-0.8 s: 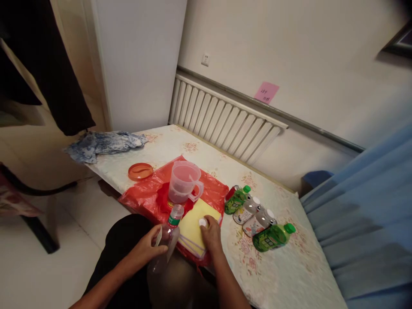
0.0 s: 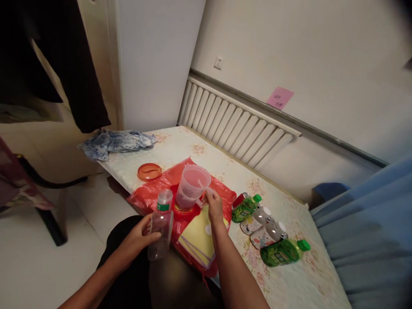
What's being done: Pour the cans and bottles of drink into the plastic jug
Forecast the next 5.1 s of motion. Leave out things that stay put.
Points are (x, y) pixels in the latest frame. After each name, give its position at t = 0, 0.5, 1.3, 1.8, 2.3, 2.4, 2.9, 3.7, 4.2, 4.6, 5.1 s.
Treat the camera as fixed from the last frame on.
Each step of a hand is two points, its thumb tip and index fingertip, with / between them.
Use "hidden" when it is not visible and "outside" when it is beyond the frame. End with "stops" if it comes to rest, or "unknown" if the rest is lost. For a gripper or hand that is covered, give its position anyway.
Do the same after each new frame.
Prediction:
clear plastic bottle with green neck band: (161, 228) (168, 185) (188, 189) stops
translucent plastic jug: (192, 187) (208, 180) (221, 180) (223, 182) (220, 181) (220, 180) (220, 178) (217, 175) stops
left hand: (161, 231)/(163, 213) (171, 187)/(167, 177) (187, 193)/(190, 184) (187, 195)/(190, 187) stops
right hand: (208, 189)/(205, 197) (228, 177)/(229, 188) (238, 166)/(244, 177) (235, 165)/(245, 172) (226, 163)/(240, 171) (226, 163)/(239, 170) (223, 162)/(236, 168) (219, 159)/(232, 165) (220, 159)/(233, 165) stops

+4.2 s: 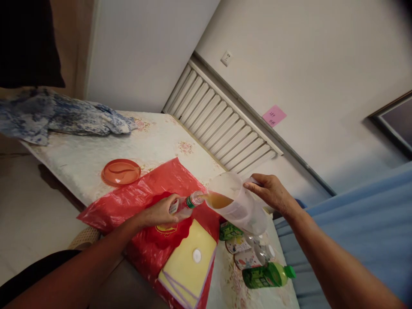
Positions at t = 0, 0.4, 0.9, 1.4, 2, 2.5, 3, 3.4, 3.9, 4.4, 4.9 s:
clear plastic bottle with green neck band: (182, 208) (182, 207) (182, 207) (182, 207) (182, 208) (182, 208) (181, 198) (161, 175) (157, 172) stops
translucent plastic jug: (237, 203) (238, 203) (239, 202) (239, 201) (238, 201) (227, 207) (223, 210) (200, 203) (183, 203) stops
right hand: (243, 184)/(255, 192) (245, 182)/(259, 191) (246, 182)/(259, 191) (245, 182)/(261, 189) (242, 182)/(257, 189) (242, 190)/(252, 200) (252, 201)/(252, 214) (234, 199)/(233, 211) (214, 206)/(208, 216) (196, 260)/(199, 245) (197, 259)/(197, 251)

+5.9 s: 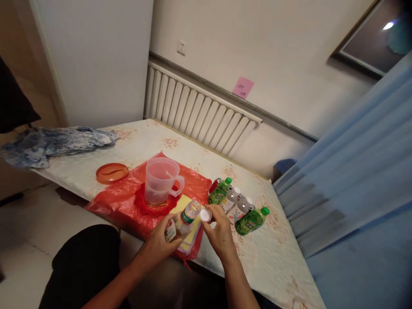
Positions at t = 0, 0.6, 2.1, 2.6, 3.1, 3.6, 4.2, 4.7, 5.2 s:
clear plastic bottle with green neck band: (180, 224) (196, 236) (197, 237) (204, 231) (224, 236) (268, 243) (271, 231) (266, 231) (265, 231)
white bottle cap: (205, 215) (224, 223) (218, 223) (222, 215) (240, 225) (289, 233) (287, 222) (282, 221) (281, 221)
left hand: (179, 237)/(178, 216) (191, 250)/(194, 228) (194, 251)/(196, 230) (202, 244)/(200, 221) (211, 248)/(212, 225) (196, 217)/(194, 211) stops
right hand: (205, 220)/(202, 207) (220, 230)/(222, 216) (212, 224)/(218, 209) (201, 246)/(209, 226) (215, 243)/(222, 233) (265, 244)/(270, 239) (268, 233)/(272, 227) (263, 239)/(266, 231) (261, 239)/(264, 231)

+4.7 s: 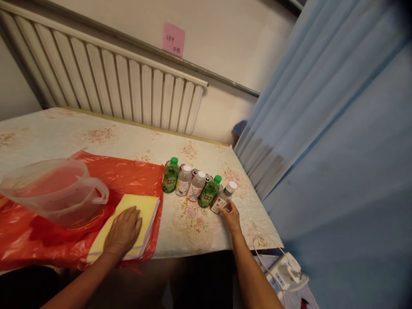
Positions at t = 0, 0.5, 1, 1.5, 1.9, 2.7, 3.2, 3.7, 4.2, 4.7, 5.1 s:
clear plastic bottle with green neck band: (221, 200) (221, 200) (221, 201) (221, 201) (221, 201) (221, 201) (221, 201) (221, 201) (221, 201) (213, 211) (171, 232)
white bottle cap: (232, 185) (232, 186) (232, 187) (232, 187) (232, 187) (232, 187) (232, 187) (232, 187) (231, 186) (222, 195) (144, 232)
left hand: (140, 218)/(140, 211) (140, 219)/(140, 211) (139, 220)/(140, 213) (132, 219)/(130, 206) (132, 222)/(130, 205) (132, 223)/(130, 204) (132, 222)/(131, 205) (133, 220)/(133, 206) (136, 217)/(137, 209) (161, 222)/(165, 212) (157, 229)/(169, 210)
right hand: (221, 207)/(224, 198) (220, 208)/(222, 199) (222, 211)/(226, 206) (175, 225)/(178, 210) (163, 226)/(168, 201) (162, 225)/(168, 202) (163, 225)/(169, 202) (188, 216)/(194, 205) (217, 205)/(224, 195) (209, 220)/(214, 210) (170, 245)/(172, 225)

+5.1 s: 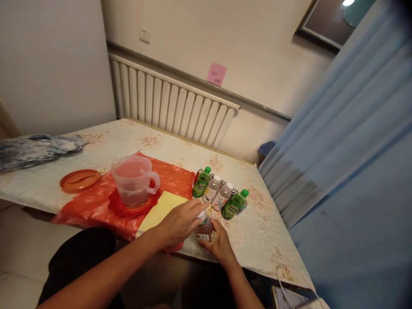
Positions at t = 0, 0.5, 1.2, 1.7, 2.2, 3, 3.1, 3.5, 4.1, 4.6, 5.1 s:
clear plastic bottle with green neck band: (203, 227) (183, 216) (168, 210) (168, 210) (174, 195) (170, 165) (171, 164) (167, 159) (156, 157) (165, 169) (172, 199)
white bottle cap: (201, 213) (153, 206) (121, 206) (114, 208) (112, 199) (119, 224) (119, 224) (120, 224) (117, 225) (107, 203) (126, 192)
left hand: (200, 218)/(210, 205) (171, 207)/(165, 206) (142, 210)/(145, 201) (134, 211)/(147, 199) (133, 201)/(135, 199) (131, 224)/(140, 219) (130, 224)/(139, 218) (130, 224)/(140, 219) (129, 225)/(138, 220) (125, 205)/(132, 197) (138, 196)/(141, 185)
right hand: (202, 239)/(204, 222) (182, 226)/(182, 209) (170, 219)/(166, 204) (171, 219)/(166, 203) (175, 203)/(174, 188) (183, 165)/(175, 156) (183, 164)/(175, 155) (180, 156)/(170, 148) (164, 149)/(157, 145) (174, 174)/(169, 161) (176, 208)/(173, 191)

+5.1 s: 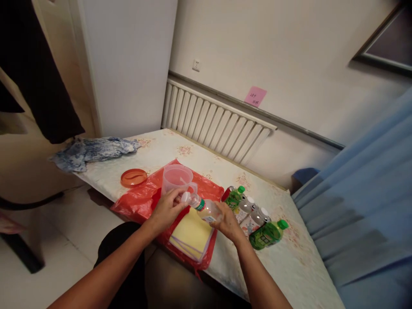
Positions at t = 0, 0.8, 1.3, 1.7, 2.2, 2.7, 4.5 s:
clear plastic bottle with green neck band: (209, 211) (211, 225) (206, 228) (203, 191) (177, 142) (168, 169) (173, 169)
white bottle cap: (186, 198) (194, 211) (201, 207) (199, 162) (176, 124) (169, 155) (175, 153)
left hand: (187, 203)/(189, 192) (195, 216)/(201, 207) (202, 217)/(207, 200) (205, 172)/(208, 160) (178, 131)/(179, 121) (171, 160)/(172, 153) (208, 234)/(206, 231)
right hand: (211, 221)/(211, 203) (211, 235)/(211, 218) (204, 242)/(207, 217) (206, 232)/(215, 209) (209, 236)/(211, 223) (205, 242)/(207, 231) (261, 231)/(269, 232)

